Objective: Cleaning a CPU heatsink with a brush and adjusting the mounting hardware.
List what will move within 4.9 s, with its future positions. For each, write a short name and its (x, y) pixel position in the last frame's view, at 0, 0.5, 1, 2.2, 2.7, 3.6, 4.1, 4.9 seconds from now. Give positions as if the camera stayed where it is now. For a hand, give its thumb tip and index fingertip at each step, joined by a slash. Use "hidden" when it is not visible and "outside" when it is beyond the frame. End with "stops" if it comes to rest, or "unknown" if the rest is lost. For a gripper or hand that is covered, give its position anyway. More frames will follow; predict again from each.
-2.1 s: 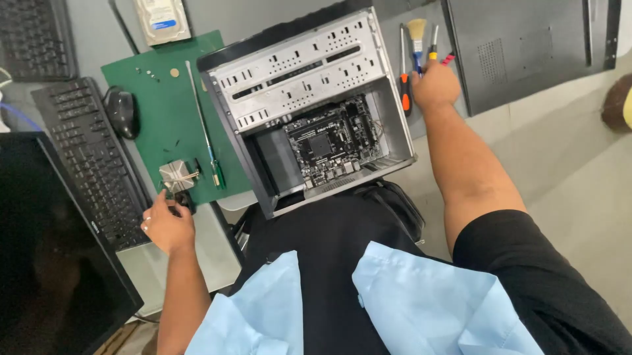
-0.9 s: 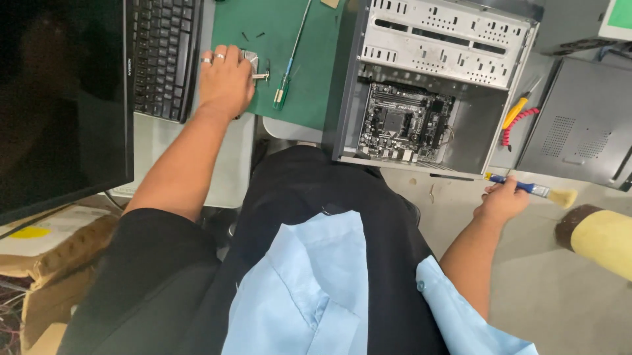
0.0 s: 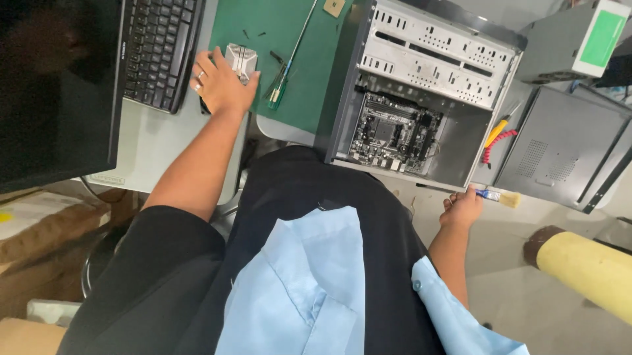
blue and yellow handled paintbrush: (486, 194) (474, 204) (508, 169) (508, 148) (394, 103) (331, 140) (316, 140) (322, 145)
finned aluminium CPU heatsink: (241, 62) (252, 52) (307, 73) (308, 107) (288, 108) (285, 121) (278, 124) (280, 137)
left hand: (256, 75)/(214, 53) (266, 69)/(237, 39) (292, 73)/(335, 61) (321, 101)/(326, 107) (277, 75)/(308, 97) (289, 107)/(302, 102) (286, 110)/(295, 107) (280, 119)/(297, 126)
right hand: (471, 188)/(468, 195) (468, 198)/(458, 196) (491, 171)/(482, 178) (488, 151)/(488, 164) (389, 121)/(390, 111) (324, 157)/(322, 142) (326, 140)/(308, 137) (336, 142)/(320, 139)

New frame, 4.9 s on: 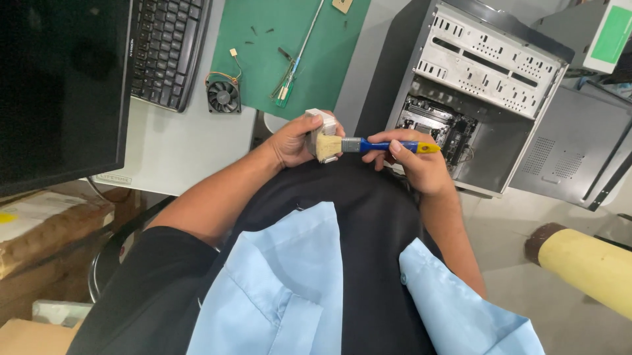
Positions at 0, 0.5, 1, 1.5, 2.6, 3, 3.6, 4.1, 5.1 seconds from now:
blue and yellow handled paintbrush: (375, 146) (426, 120) (407, 123) (394, 125) (394, 128) (394, 128) (396, 127) (397, 127) (351, 133)
finned aluminium CPU heatsink: (323, 135) (320, 126) (378, 42) (374, 12) (347, 71) (334, 61) (266, 32) (190, 53) (177, 79)
left hand: (323, 116)/(337, 125) (313, 93)/(334, 115) outside outside outside outside outside (148, 10)/(201, 5) (144, 39)/(181, 41)
right hand: (393, 144)/(372, 140) (459, 122)/(435, 115) (436, 120)/(410, 117) (417, 120)/(394, 119) (414, 121)/(392, 121) (414, 122)/(393, 121) (419, 122)/(395, 121) (418, 121)/(397, 122) (350, 130)/(343, 131)

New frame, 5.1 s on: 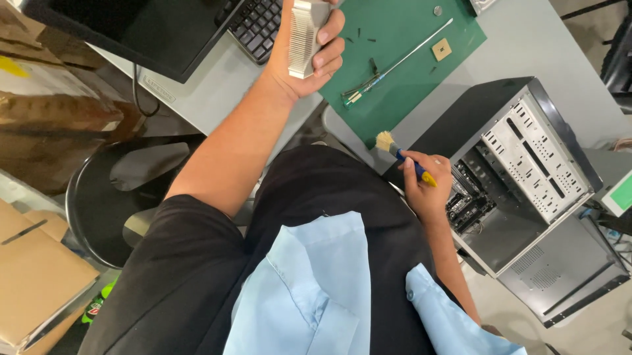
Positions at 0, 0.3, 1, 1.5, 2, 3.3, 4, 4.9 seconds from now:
blue and yellow handled paintbrush: (406, 161) (406, 160) (405, 159) (401, 158) (397, 98) (394, 104) stops
finned aluminium CPU heatsink: (307, 37) (306, 37) (302, 34) (305, 40) (295, 48) (301, 71) (350, 81) (332, 90)
wire heatsink retention clip: (362, 84) (362, 84) (362, 84) (362, 84) (362, 84) (398, 59) (358, 96) (336, 103)
left hand: outside/(333, 9) outside/(334, 11) outside/(313, 31) outside/(333, 9) outside/(322, 14) (288, 19)/(328, 41) (351, 24)/(388, 57) (330, 37)/(368, 65)
right hand: (409, 158)/(401, 156) (407, 157)/(399, 156) (406, 157)/(399, 156) (401, 157)/(396, 155) (375, 123)/(396, 94) (408, 75)/(406, 84) (378, 109)/(372, 115) (352, 115)/(355, 123)

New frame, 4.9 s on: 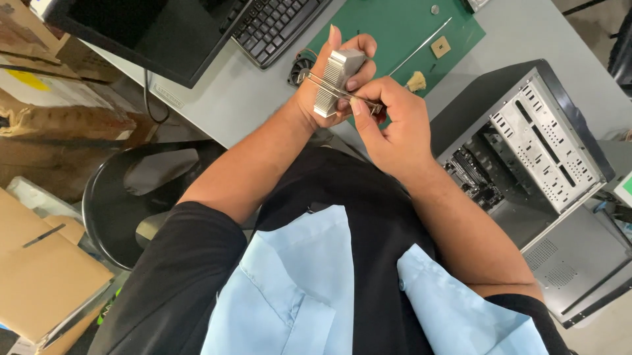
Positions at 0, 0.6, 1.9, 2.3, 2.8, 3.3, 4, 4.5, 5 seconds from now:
finned aluminium CPU heatsink: (337, 82) (342, 81) (344, 86) (338, 83) (357, 95) (362, 96) (367, 90) (367, 85) (372, 95)
wire heatsink retention clip: (341, 92) (346, 87) (344, 89) (354, 92) (366, 93) (376, 91) (377, 85) (378, 87) (376, 92)
left hand: (333, 31)/(371, 56) (342, 29)/(377, 57) (352, 30)/(374, 61) (352, 43)/(365, 68) (365, 86)/(374, 96) (373, 86)/(380, 103) (368, 74)/(374, 95) (367, 62)/(367, 88) (368, 78)/(379, 107)
right hand: (357, 103)/(360, 111) (362, 100)/(363, 108) (359, 95)/(362, 106) (368, 101)/(368, 115) (382, 96)/(373, 117) (387, 96)/(380, 117) (384, 90)/(375, 108) (383, 97)/(376, 110) (376, 103)/(376, 109)

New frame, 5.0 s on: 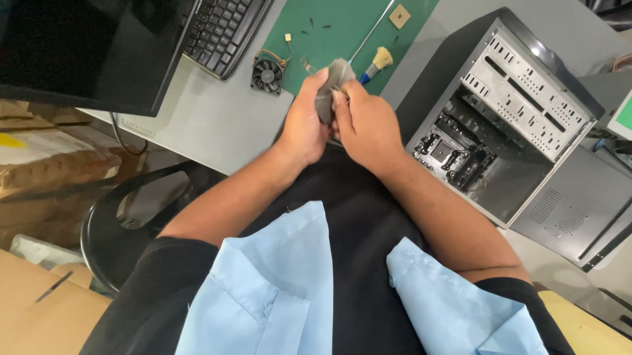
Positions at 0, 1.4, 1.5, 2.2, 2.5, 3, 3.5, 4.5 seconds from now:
wire heatsink retention clip: (331, 87) (333, 90) (336, 86) (337, 87) (339, 89) (344, 86) (341, 78) (346, 85)
left hand: (325, 71)/(344, 98) (318, 57)/(332, 79) (327, 65)/(339, 88) (331, 68)/(340, 91) (341, 74)/(345, 94) (343, 65)/(344, 84) (332, 57)/(337, 75) (345, 76)/(346, 93)
right hand: (337, 96)/(340, 101) (340, 98)/(343, 105) (341, 96)/(345, 102) (341, 95)/(342, 102) (345, 96)/(348, 100) (352, 94)/(352, 103) stops

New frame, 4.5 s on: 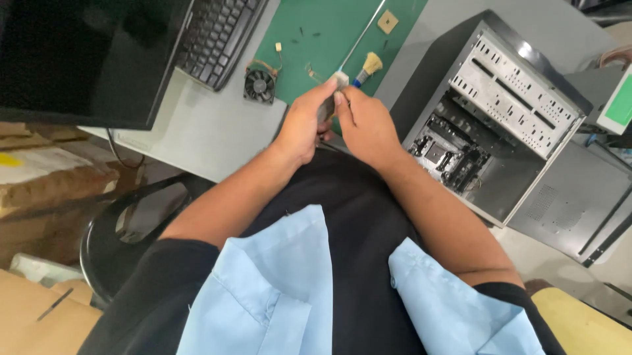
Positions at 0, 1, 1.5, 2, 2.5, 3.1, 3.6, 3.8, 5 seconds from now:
left hand: (333, 81)/(336, 97) (323, 66)/(329, 82) (325, 76)/(331, 80) (328, 80)/(335, 97) (333, 74)/(333, 91) (317, 63)/(334, 90) (297, 66)/(338, 77) (324, 71)/(335, 79) (328, 75)/(342, 90)
right hand: (340, 94)/(342, 109) (343, 95)/(340, 110) (337, 99)/(335, 115) (334, 102)/(336, 113) (340, 101)/(342, 115) (342, 101)/(342, 113) (334, 101)/(334, 116) (330, 101)/(330, 115) (331, 106)/(335, 124)

